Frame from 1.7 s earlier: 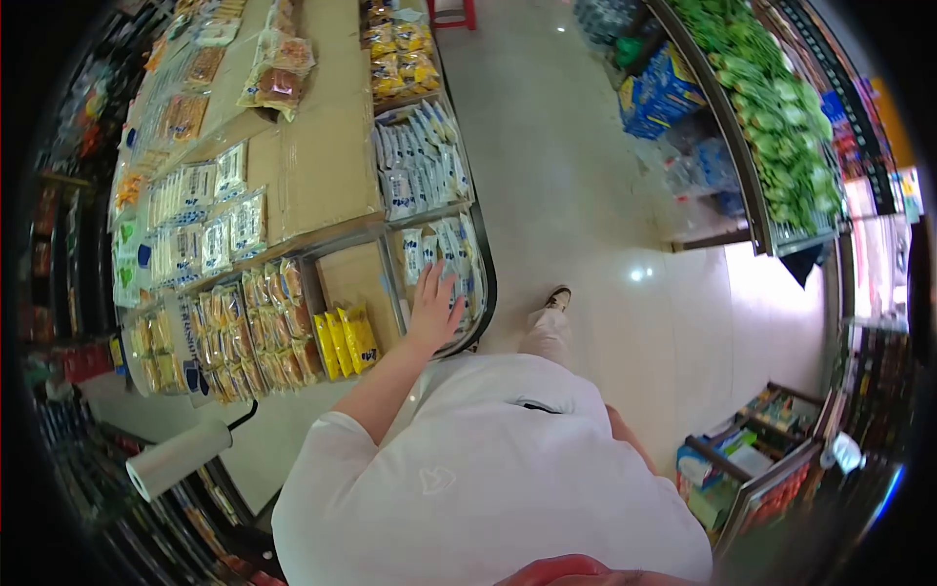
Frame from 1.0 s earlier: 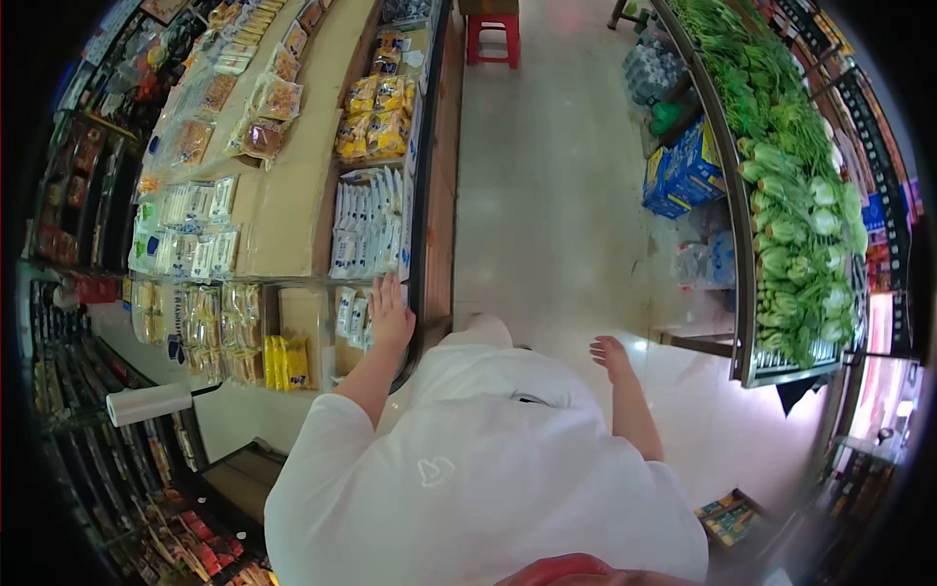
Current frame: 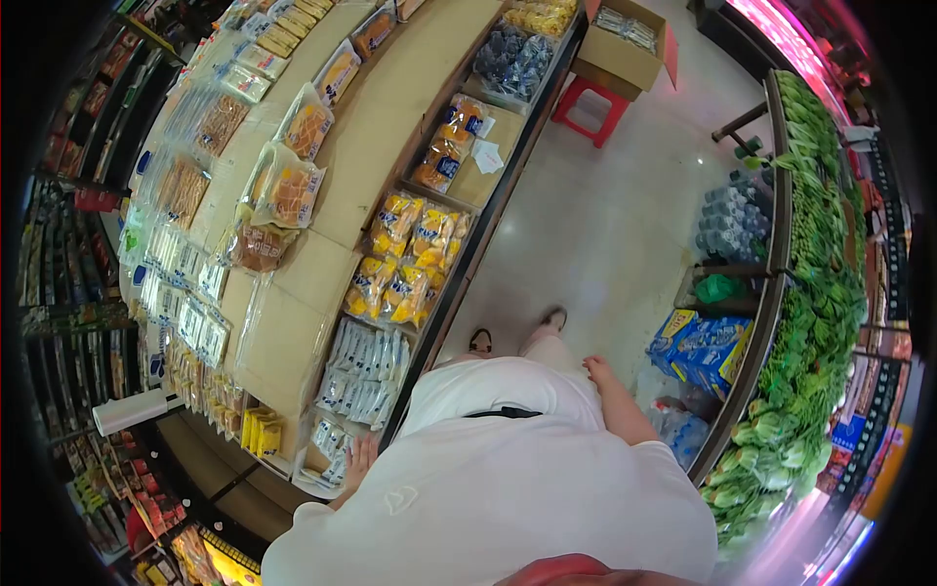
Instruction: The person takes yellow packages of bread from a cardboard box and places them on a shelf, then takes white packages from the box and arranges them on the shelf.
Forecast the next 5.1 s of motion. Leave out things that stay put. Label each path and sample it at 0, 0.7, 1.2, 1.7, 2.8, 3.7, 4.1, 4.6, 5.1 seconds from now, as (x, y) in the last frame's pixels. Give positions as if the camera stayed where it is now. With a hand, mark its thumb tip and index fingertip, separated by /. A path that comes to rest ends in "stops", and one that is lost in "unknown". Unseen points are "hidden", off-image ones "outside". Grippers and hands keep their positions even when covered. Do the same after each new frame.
white bread package: hidden hidden hidden hidden hidden (609, 23) (615, 20) (628, 10) (612, 23)
left hand: (380, 462)/(372, 439) (498, 267)/(497, 265) (539, 217)/(534, 223) (590, 67)/(590, 69) (658, 109)/(655, 115) (580, 64)/(577, 69) (594, 45)/(588, 49) (632, 10)/(623, 12) (618, 17)/(610, 20)
right hand: (585, 359)/(582, 359) (666, 238)/(659, 240) (675, 190)/(669, 193) (689, 103)/(684, 106) (642, 37)/(643, 31) (615, 21)/(615, 20) (621, 21)/(624, 21) (643, 4)/(636, 9) (652, 24)/(654, 24)

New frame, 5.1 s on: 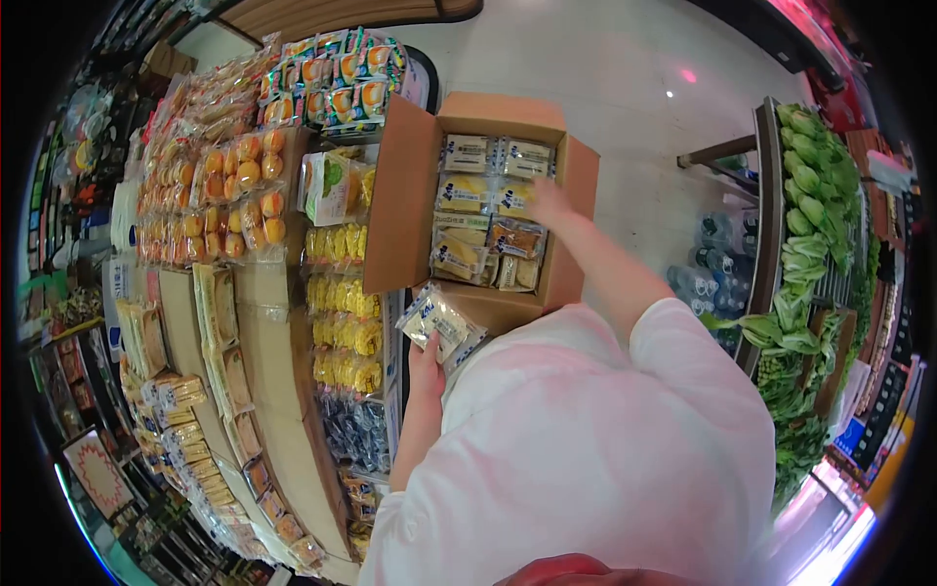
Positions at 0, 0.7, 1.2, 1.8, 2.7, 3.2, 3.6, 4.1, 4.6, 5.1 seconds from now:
white bread package: (436, 319) (430, 352) (430, 361) (421, 334) (454, 412) (462, 484) (460, 538) (463, 577) outside outside
white bread package: hidden (467, 156) (462, 158) (488, 266) (508, 377) (521, 469) (491, 526) (476, 577) outside outside
left hand: (435, 334)/(431, 321) (430, 364)/(425, 354) (433, 373)/(427, 363) (418, 347)/(416, 332) (453, 429)/(455, 409) (486, 494)/(472, 484) (488, 540)/(475, 533) (487, 579)/(479, 574) outside outside
right hand: (527, 200)/(535, 180) (483, 158)/(495, 153) (468, 157)/(480, 150) (506, 266)/(501, 252) (522, 371)/(501, 356) (528, 468)/(506, 459) (490, 529)/(473, 518) (472, 581)/(463, 573) outside outside

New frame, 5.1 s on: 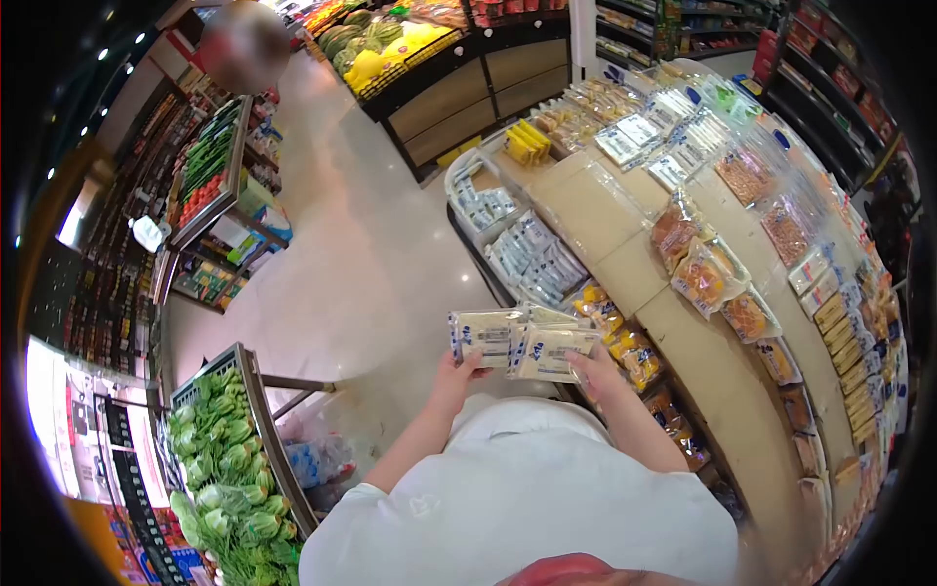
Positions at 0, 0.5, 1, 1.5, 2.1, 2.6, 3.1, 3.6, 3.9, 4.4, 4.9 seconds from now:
white bread package: (483, 337) (526, 233) (588, 160) stops
white bread package: hidden hidden hidden (583, 262) (616, 212) (631, 203) stops
white bread package: hidden hidden hidden hidden (577, 240) (580, 265) (561, 204) (550, 162) stops
white bread package: (556, 353) (600, 324) (581, 289) (580, 280) (605, 281) (608, 306) (594, 254) (607, 219) stops
left hand: (478, 352)/(481, 347) (510, 230)/(507, 221) (576, 148)/(573, 141) (578, 196)/(591, 198) (600, 190)/(604, 166) (620, 195)/(626, 180) (556, 192)/(565, 198) (561, 194)/(570, 172) (569, 197)/(576, 176) (577, 179)/(586, 162) (576, 179)/(584, 162)
right hand: (567, 356)/(566, 334) (608, 327)/(619, 315) (580, 287)/(600, 286) (577, 276)/(594, 274) (602, 276)/(623, 261) (612, 305)/(623, 301) (599, 248)/(604, 249) (580, 241)/(595, 212) (571, 235)/(586, 209) (595, 201)/(612, 187) (592, 201)/(612, 188)

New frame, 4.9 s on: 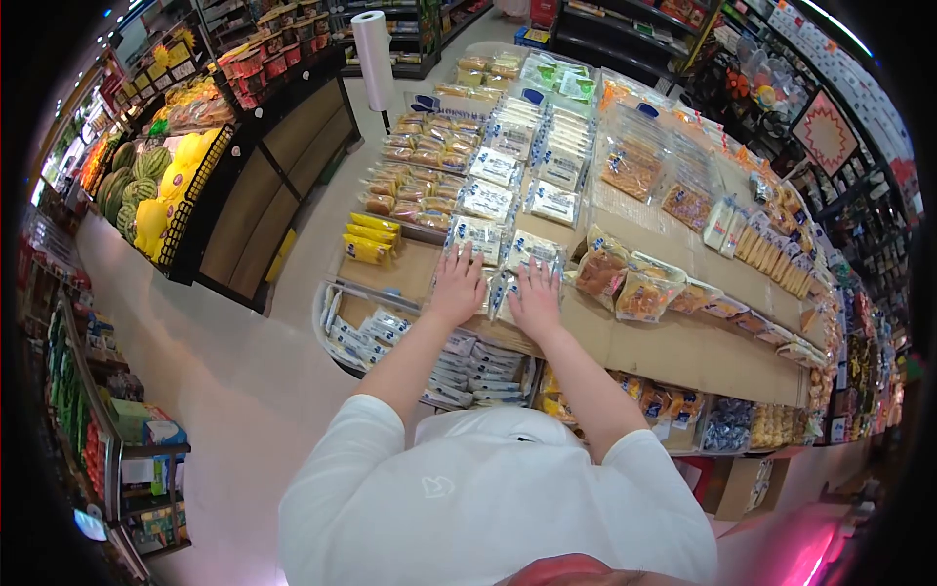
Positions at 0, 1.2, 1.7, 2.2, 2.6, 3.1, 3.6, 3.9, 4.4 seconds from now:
white bread package: (464, 284) (515, 333) hidden hidden hidden hidden hidden hidden hidden
white bread package: (527, 299) (567, 337) hidden hidden hidden hidden hidden hidden hidden
left hand: (483, 280)/(479, 254) (602, 494)/(606, 487) (612, 504)/(607, 492) (679, 509)/(668, 507) (696, 493)/(684, 496) (719, 498)/(711, 498) (697, 518)/(689, 514) (686, 527)/(678, 524) (684, 527)/(675, 524)
right hand: (512, 294)/(523, 267) (577, 564)/(573, 564) (571, 585)/(565, 582) (634, 571)/(627, 569) (696, 538)/(692, 534) (754, 513)/(752, 510) (754, 497)/(755, 497) stops

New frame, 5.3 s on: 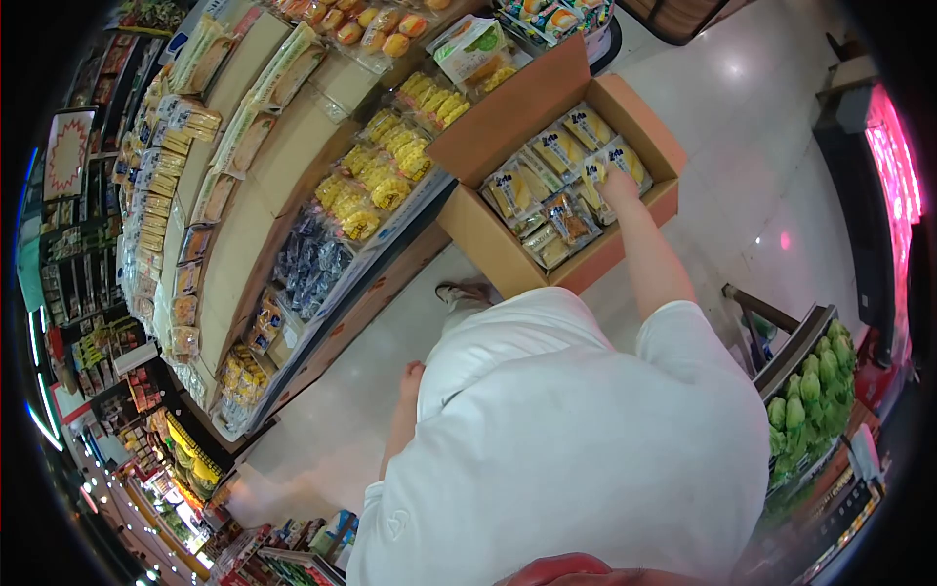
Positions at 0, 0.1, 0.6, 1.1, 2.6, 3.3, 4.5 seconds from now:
stack of yellow bread packages: (594, 185) (584, 173) (503, 190) (486, 217) (416, 304) (409, 306) (412, 268)
left hand: (417, 364)/(418, 360) (413, 361)/(413, 356) (414, 352)/(413, 346) (423, 298)/(424, 286) (397, 304)/(407, 292) (392, 307)/(401, 294) (383, 277)/(414, 247)
right hand: (593, 187)/(608, 174) (582, 180)/(595, 165) (506, 204)/(517, 184) (502, 233)/(505, 195) (589, 150)/(589, 152) (626, 177)/(628, 177) (453, 296)/(452, 284)

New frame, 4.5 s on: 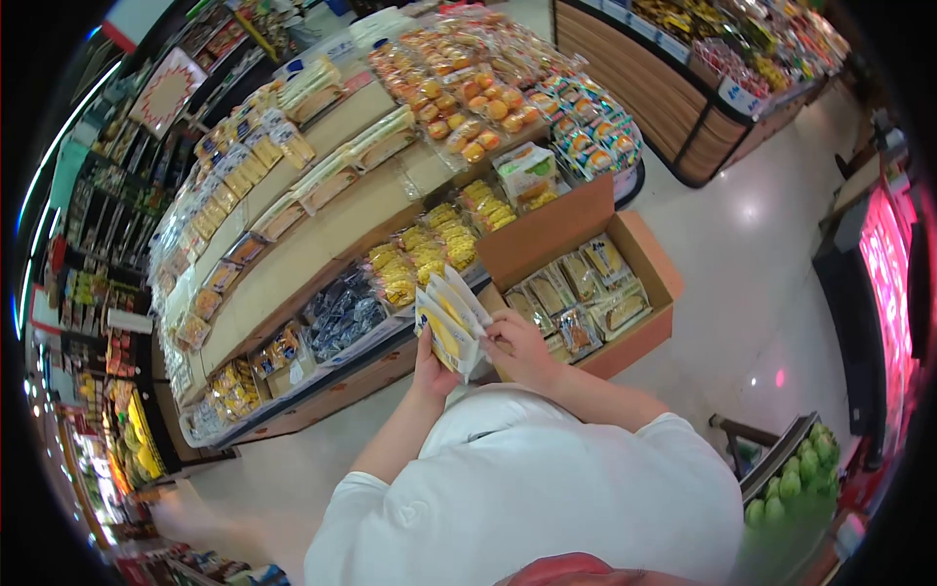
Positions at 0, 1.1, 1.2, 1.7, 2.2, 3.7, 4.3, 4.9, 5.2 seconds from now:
stack of yellow bread packages: (452, 322) (371, 431) (351, 451) (303, 504) (281, 493) (216, 419) (223, 413) (229, 405) (238, 385)
left hand: (426, 325)/(455, 311) (361, 434)/(357, 420) (342, 451)/(336, 436) (290, 507)/(278, 494) (263, 500)/(265, 491) (208, 430)/(214, 419) (211, 421)/(217, 412) (222, 414)/(225, 404) (231, 396)/(231, 385)
right hand: (485, 345)/(486, 335) (375, 417)/(379, 408) (349, 449)/(354, 431) (306, 508)/(301, 486) (276, 493)/(280, 481) (200, 392)/(214, 411) (228, 415)/(236, 401) (229, 409)/(237, 398) (239, 388)/(243, 367)

